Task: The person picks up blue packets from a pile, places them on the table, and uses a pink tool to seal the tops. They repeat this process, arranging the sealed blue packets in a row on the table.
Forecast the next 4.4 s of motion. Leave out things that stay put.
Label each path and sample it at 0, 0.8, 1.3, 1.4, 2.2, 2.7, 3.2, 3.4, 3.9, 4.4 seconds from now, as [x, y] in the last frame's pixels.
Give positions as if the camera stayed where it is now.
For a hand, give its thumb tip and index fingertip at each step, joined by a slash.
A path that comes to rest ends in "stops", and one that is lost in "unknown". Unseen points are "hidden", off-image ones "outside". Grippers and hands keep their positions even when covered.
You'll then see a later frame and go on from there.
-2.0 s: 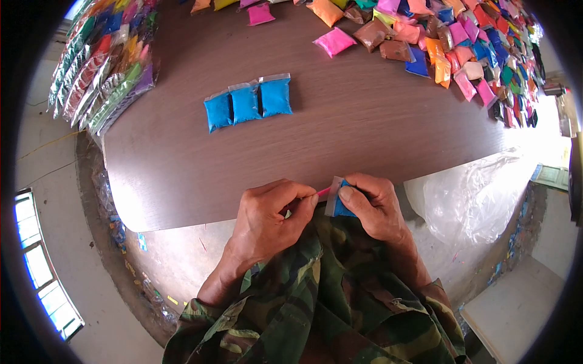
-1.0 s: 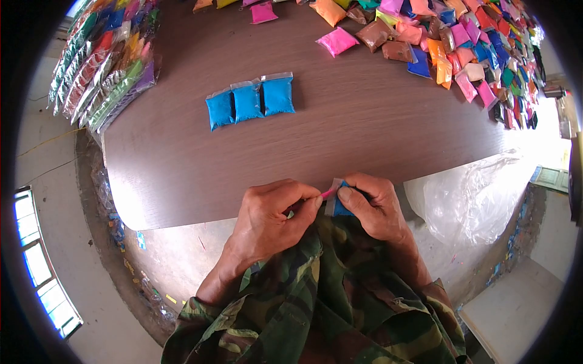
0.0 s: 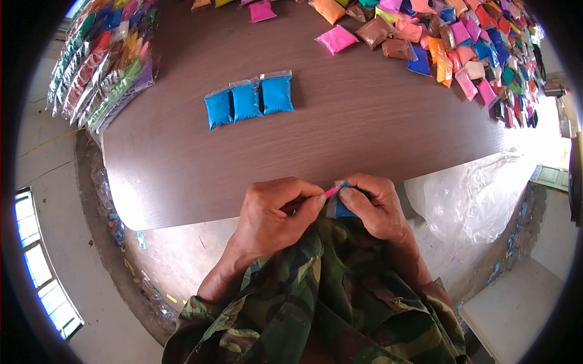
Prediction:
pink sealing tool: [330, 192] [357, 194] [350, 193] [349, 193] [344, 198] [344, 195] [345, 190] [344, 186] [344, 190] [342, 192]
blue packet: [342, 202] [373, 203] [366, 205] [366, 205] [355, 209] [355, 210] [352, 210] [348, 209] [347, 210] [343, 207]
left hand: [318, 199]/[316, 197] [344, 201]/[346, 193] [337, 198]/[338, 196] [335, 198]/[337, 196] [333, 201]/[335, 196] [332, 200]/[332, 197] [328, 202]/[331, 197] [326, 201]/[331, 193] [331, 203]/[331, 199] [333, 201]/[330, 202]
right hand: [343, 192]/[335, 198] [379, 188]/[362, 199] [371, 190]/[353, 199] [370, 189]/[352, 199] [358, 193]/[345, 203] [353, 194]/[343, 204] [351, 195]/[342, 198] [350, 193]/[342, 195] [351, 196]/[345, 194] [348, 195]/[342, 189]

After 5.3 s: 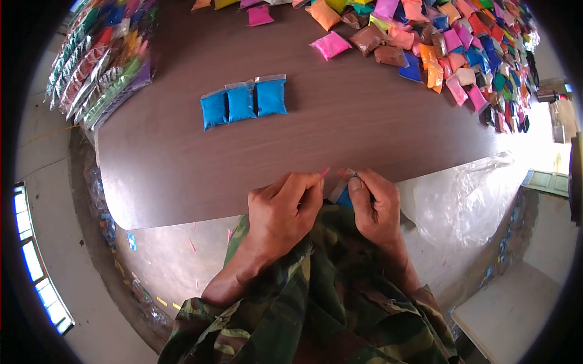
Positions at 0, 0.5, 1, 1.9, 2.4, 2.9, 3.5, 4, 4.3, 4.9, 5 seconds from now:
pink sealing tool: [325, 172] [335, 183] [333, 186] [334, 191] [335, 191] [334, 189] [331, 188] [329, 189] [328, 190] [329, 185] [329, 184]
blue packet: [343, 194] [343, 199] [341, 200] [351, 198] [352, 198] [348, 198] [344, 200] [340, 201] [339, 201] [334, 202] [333, 202]
left hand: [317, 183]/[313, 182] [325, 188]/[322, 187] [323, 194]/[320, 191] [324, 197]/[321, 193] [324, 197]/[321, 195] [322, 193]/[320, 192] [320, 193]/[318, 192] [317, 194]/[315, 193] [317, 195]/[315, 194] [320, 190]/[315, 189] [320, 190]/[315, 189]
right hand: [351, 181]/[345, 174] [350, 186]/[342, 177] [348, 185]/[340, 179] [354, 180]/[337, 186] [355, 180]/[337, 188] [351, 181]/[337, 189] [347, 182]/[338, 194] [344, 184]/[333, 191] [341, 185]/[331, 191] [337, 188]/[327, 182] [337, 188]/[326, 181]

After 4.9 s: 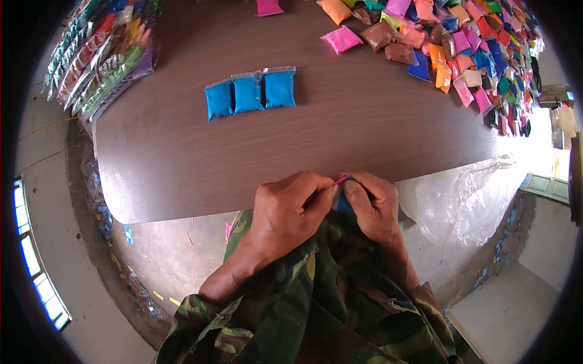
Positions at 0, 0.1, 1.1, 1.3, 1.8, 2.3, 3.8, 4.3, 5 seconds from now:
pink sealing tool: [339, 181] [339, 180] [344, 168] [345, 170] [352, 169] [342, 163] stops
blue packet: [343, 198] [342, 199] [358, 196] [375, 198] [427, 192] [428, 150] [397, 119] [398, 117] [404, 125]
left hand: [330, 186]/[326, 185] [329, 186]/[326, 185] [335, 177]/[332, 177] [337, 175]/[332, 175] [344, 173]/[340, 173] [334, 170]/[329, 167] [331, 172]/[328, 170] [333, 173]/[330, 169] [329, 173]/[324, 169]
right hand: [346, 184]/[336, 178] [346, 184]/[336, 177] [365, 183]/[365, 162] [385, 186]/[385, 158] [436, 181]/[441, 164] [428, 146]/[444, 124] [373, 171]/[390, 134] [366, 165]/[387, 129] [399, 146]/[412, 116]

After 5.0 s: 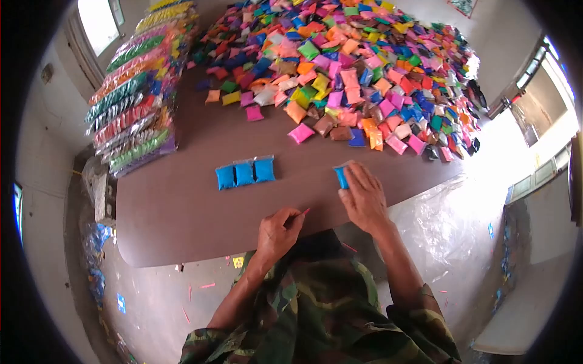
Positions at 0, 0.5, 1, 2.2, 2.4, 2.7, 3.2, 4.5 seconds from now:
pink sealing tool: [306, 211] [306, 212] [307, 213] [307, 214] [308, 213] [307, 213] [307, 212] [209, 205]
blue packet: [343, 177] [341, 174] [339, 174] [339, 175] [340, 174] [339, 171] [339, 173] [264, 176]
left hand: [300, 216]/[296, 215] [302, 216]/[298, 216] [303, 218]/[300, 217] [303, 218]/[300, 215] [304, 218]/[300, 215] [303, 217]/[300, 215] [303, 218]/[300, 215] [209, 212]/[206, 211]
right hand: [343, 191]/[348, 170] [327, 195]/[343, 167] [325, 199]/[341, 170] [328, 202]/[336, 177] [327, 202]/[337, 179] [326, 194]/[336, 171] [331, 196]/[338, 175] [267, 181]/[263, 164]

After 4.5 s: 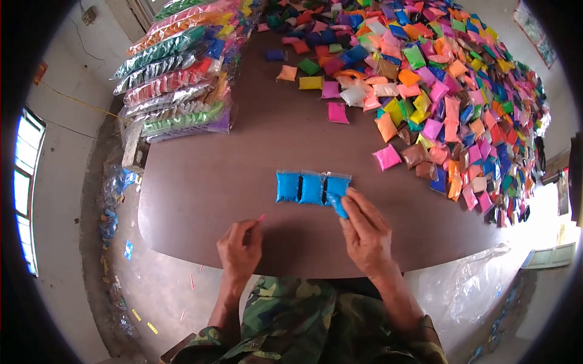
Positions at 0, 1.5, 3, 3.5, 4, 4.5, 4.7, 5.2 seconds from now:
pink sealing tool: [261, 218] [247, 216] [238, 208] [236, 209] [239, 209] [243, 210] stops
blue packet: [338, 206] [287, 184] stops
blue packet: hidden hidden [502, 172] [492, 165] [493, 185] [426, 221] [405, 229] [400, 223]
left hand: [258, 226]/[255, 224] [243, 221]/[241, 221] [235, 213]/[234, 213] [234, 212]/[231, 214] [237, 213]/[234, 215] [241, 214]/[239, 216] stops
right hand: [344, 217]/[346, 198] [284, 204]/[278, 184] [458, 211]/[462, 204] [485, 173]/[491, 163] [493, 189]/[490, 188] [422, 229]/[426, 216] [390, 252]/[403, 227] [374, 248]/[393, 218]

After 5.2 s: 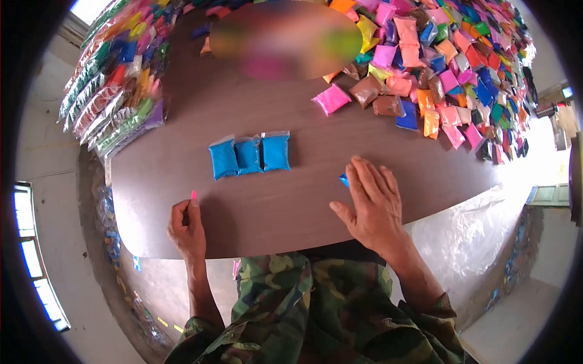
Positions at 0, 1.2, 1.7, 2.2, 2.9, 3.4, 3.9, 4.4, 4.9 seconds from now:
blue packet: [346, 180] [354, 200] [357, 196] [350, 200] [357, 237] [358, 244] [354, 240] [330, 260] [330, 254]
right hand: [333, 211]/[350, 171] [353, 227]/[362, 194] [344, 233]/[362, 199] [347, 230]/[361, 201] [346, 232]/[366, 199] [348, 239]/[367, 203] [343, 234]/[366, 198] [329, 249]/[350, 218] [325, 247]/[341, 220]

